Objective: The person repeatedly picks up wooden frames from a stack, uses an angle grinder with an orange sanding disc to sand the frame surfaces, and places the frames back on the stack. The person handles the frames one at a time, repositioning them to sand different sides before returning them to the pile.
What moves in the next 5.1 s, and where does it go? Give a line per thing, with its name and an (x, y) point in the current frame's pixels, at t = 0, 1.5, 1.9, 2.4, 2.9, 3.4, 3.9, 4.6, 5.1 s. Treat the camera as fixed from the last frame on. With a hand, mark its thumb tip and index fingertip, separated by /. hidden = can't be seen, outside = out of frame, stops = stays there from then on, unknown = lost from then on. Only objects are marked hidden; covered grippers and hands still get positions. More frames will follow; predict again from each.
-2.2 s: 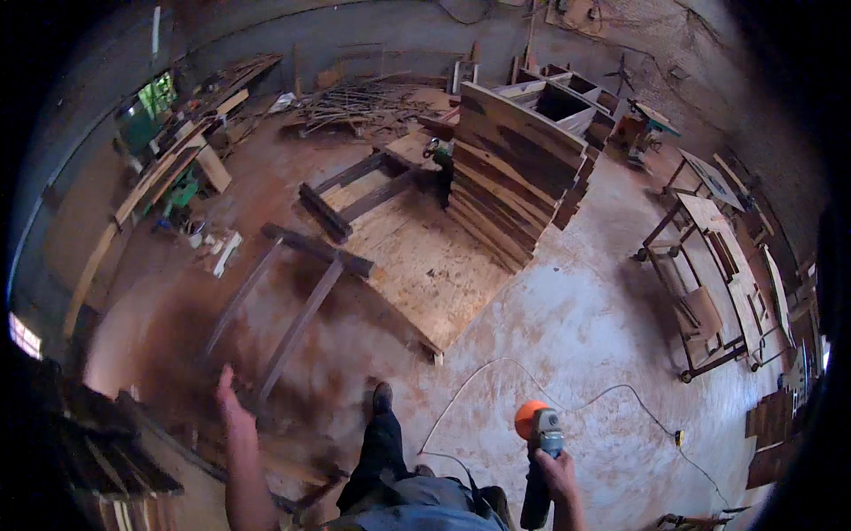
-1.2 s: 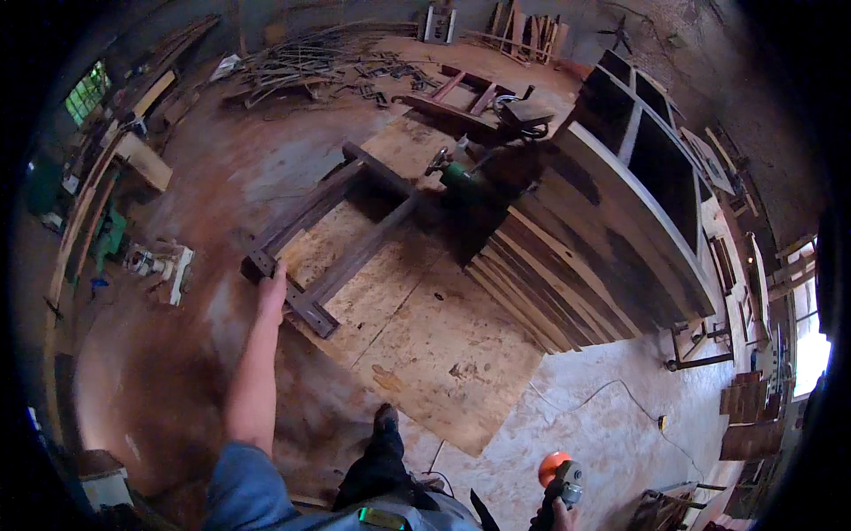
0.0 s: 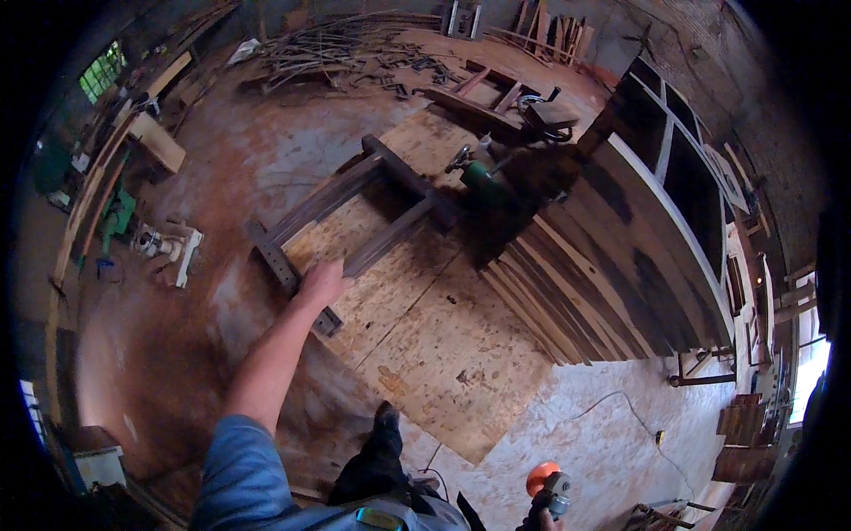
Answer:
angle grinder with orange disc: (552, 496) (542, 492) hidden hidden hidden hidden outside outside outside
dark wooden frame: (352, 228) (340, 196) stops
left hand: (351, 282)/(340, 271) outside outside unknown
right hand: (544, 502)/(539, 504) (539, 509)/(537, 497) (461, 525)/(458, 509) outside/(440, 527) outside outside outside outside outside

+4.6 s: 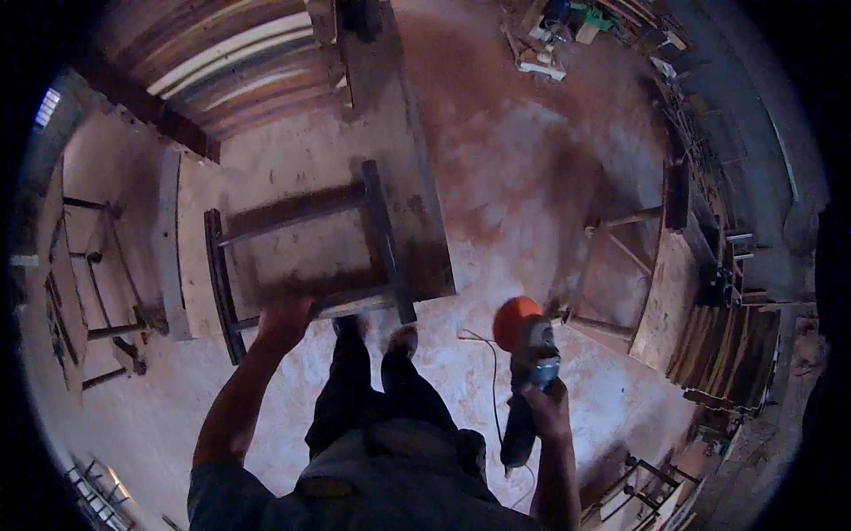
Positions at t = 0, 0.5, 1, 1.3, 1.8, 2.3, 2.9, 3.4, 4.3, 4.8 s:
angle grinder with orange disc: (535, 365) (448, 334) (451, 326) (436, 263) (414, 228) (420, 223) (393, 229) (272, 252) (298, 279) (309, 332)
left hand: (311, 313)/(304, 302) (304, 321)/(302, 302) (290, 326)/(284, 301) (245, 341)/(232, 328) (250, 347)/(250, 337) (250, 345)/(251, 337) (261, 343)/(261, 332) (279, 359)/(277, 344) (279, 376)/(283, 367) (286, 408)/(288, 402)
right hand: (524, 386)/(523, 374) (433, 354)/(450, 341) (433, 341)/(455, 332) (420, 279)/(433, 274) (399, 237)/(414, 236) (403, 233)/(424, 235) (378, 243)/(397, 239) (262, 270)/(279, 259) (291, 304)/(307, 283) (301, 359)/(317, 330)

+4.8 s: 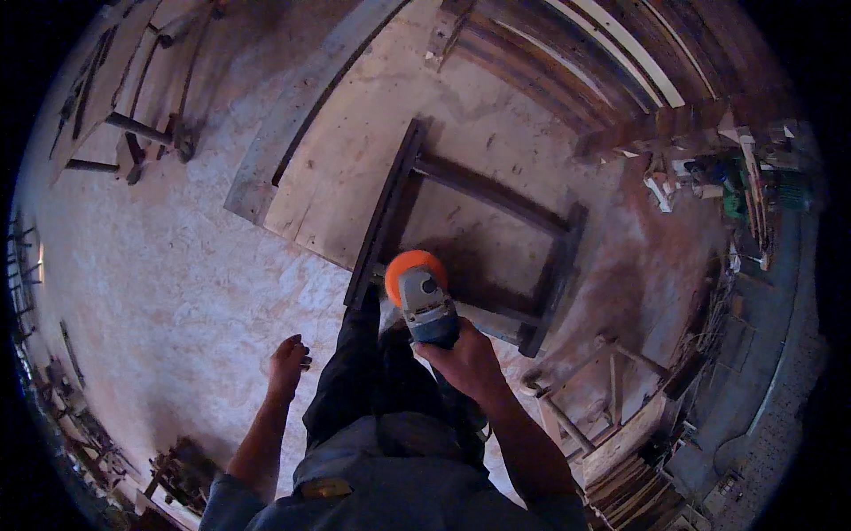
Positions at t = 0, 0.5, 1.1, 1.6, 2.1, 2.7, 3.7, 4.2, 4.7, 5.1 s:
angle grinder with orange disc: (432, 324) (467, 336) (557, 425) (547, 431) (549, 426) (516, 372) (577, 295) (546, 272) (446, 208) (454, 260)
dark wooden frame: (468, 246) (468, 246) (469, 248) (524, 228) (469, 236) (480, 245) (462, 246) (467, 237) stops
left hand: (300, 346)/(301, 337) (302, 329)/(298, 314) (457, 298)/(464, 282) (511, 244)/(545, 217) (490, 199)/(503, 190) (412, 301)/(432, 271) (329, 279)/(325, 264) (335, 285)/(334, 277) (342, 291)/(348, 287) (315, 295)/(322, 293)
right hand: (415, 350)/(435, 324) (452, 353)/(466, 339) (552, 433)/(546, 425) (539, 439)/(534, 432) (538, 439)/(538, 427) (506, 385)/(512, 379) (567, 295)/(564, 296) (532, 280)/(533, 280) (430, 221)/(444, 218) (437, 283)/(456, 269)

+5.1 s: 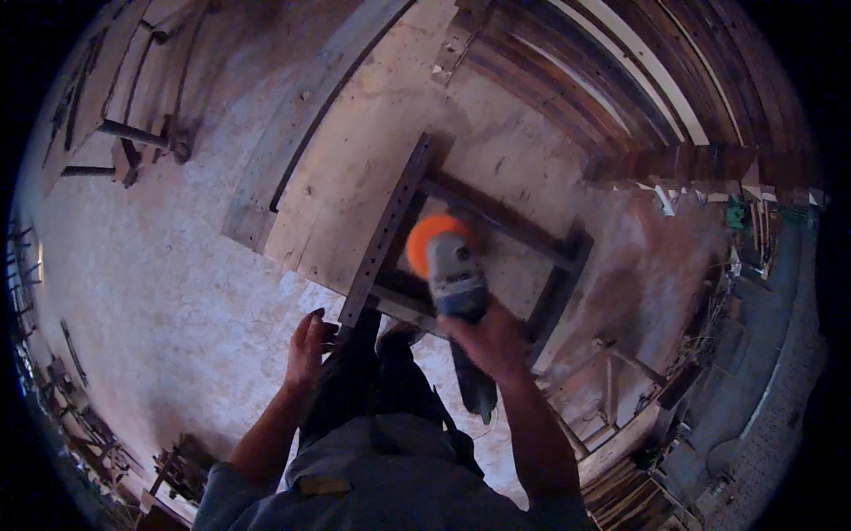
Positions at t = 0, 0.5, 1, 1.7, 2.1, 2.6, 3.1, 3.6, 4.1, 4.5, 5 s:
angle grinder with orange disc: (459, 292) (461, 349) (530, 457) (489, 496) (487, 512) (524, 516) (516, 507) (509, 509) (519, 491) hidden hidden
dark wooden frame: (465, 263) (465, 263) (479, 264) (561, 319) (666, 387) (681, 406) (672, 394) (679, 389) stops
left hand: (318, 319)/(325, 312) (321, 314)/(313, 293) (393, 296)/(399, 284) (500, 344)/(505, 320) (641, 398)/(652, 383) (672, 407)/(677, 399) (662, 395)/(666, 390) (637, 412)/(643, 408) (630, 323)/(643, 314) unknown
right hand: (441, 318)/(460, 299) (445, 372)/(469, 346) (518, 464)/(516, 459) (487, 495)/(475, 490) (488, 511)/(480, 507) (530, 517)/(516, 512) (523, 505)/(511, 500) (515, 506)/(503, 500) (517, 496)/(509, 487) (574, 471)/(562, 457) (559, 421)/(547, 415)

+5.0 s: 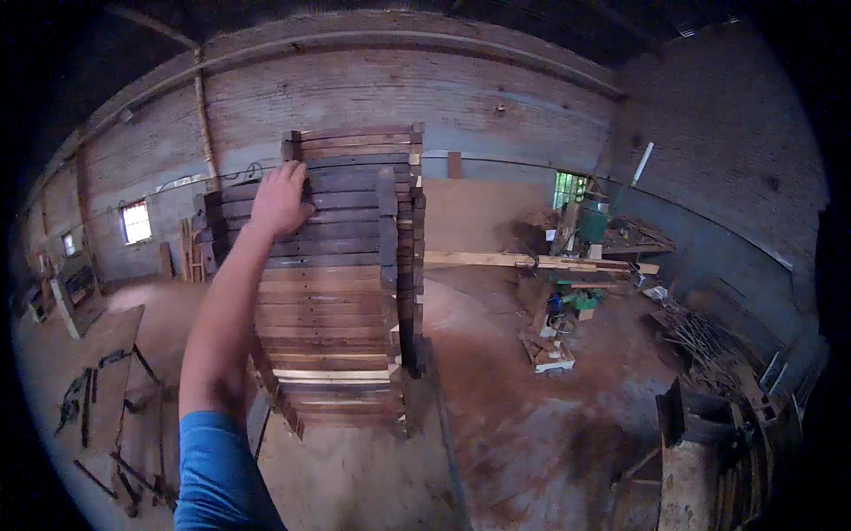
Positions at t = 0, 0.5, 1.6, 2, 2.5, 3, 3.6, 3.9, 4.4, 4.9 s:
angle grinder with orange disc: hidden hidden outside outside outside (453, 523) (448, 512) (447, 514) (336, 508) (339, 507)
dark wooden frame: (306, 182) (297, 192) (365, 515) (368, 522) (364, 524) (367, 526) (366, 529) (371, 527) stops
left hand: (307, 207)/(302, 171) (295, 215)/(296, 190) outside outside outside outside outside outside outside outside
right hand: outside outside outside outside outside outside (440, 518)/(452, 521) (433, 523)/(445, 521) (326, 518)/(341, 517) (330, 515)/(345, 515)

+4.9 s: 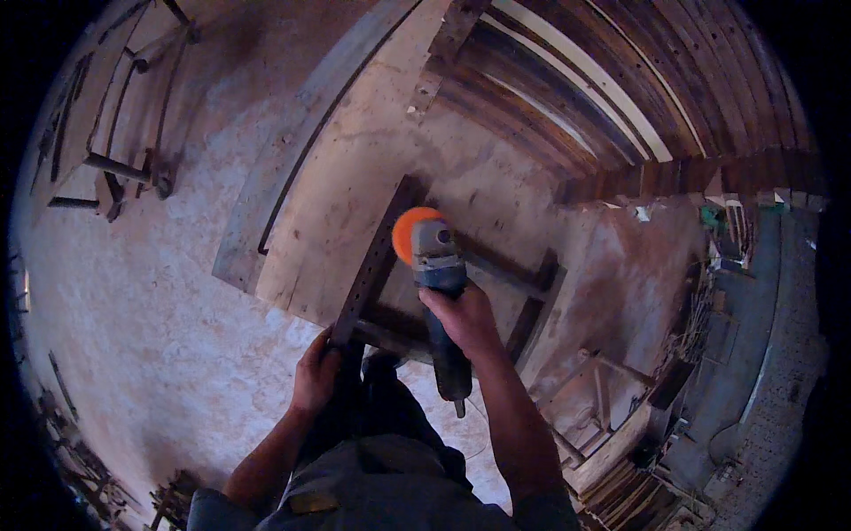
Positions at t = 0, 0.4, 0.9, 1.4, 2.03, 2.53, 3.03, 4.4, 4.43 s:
angle grinder with orange disc: (439, 275) (439, 274) (454, 277) (397, 364) (466, 375) (529, 438) (522, 448) (516, 392) (517, 391)
dark wooden frame: (449, 295) (449, 294) (446, 292) (445, 291) (445, 291) (439, 291) (480, 275) (449, 278) (448, 279)
left hand: (336, 354)/(333, 329) (338, 353)/(335, 327) (333, 354)/(332, 331) (314, 373)/(314, 360) (342, 379)/(348, 365) (419, 348)/(423, 334) (466, 317)/(498, 290) (415, 341)/(431, 312) (413, 341)/(428, 313)
right hand: (424, 292)/(436, 287) (424, 289)/(438, 285) (434, 297)/(445, 289) (391, 394)/(407, 360) (451, 394)/(466, 373) (519, 448)/(517, 440) (515, 456)/(508, 452) (507, 406)/(512, 398) (507, 404)/(513, 397)

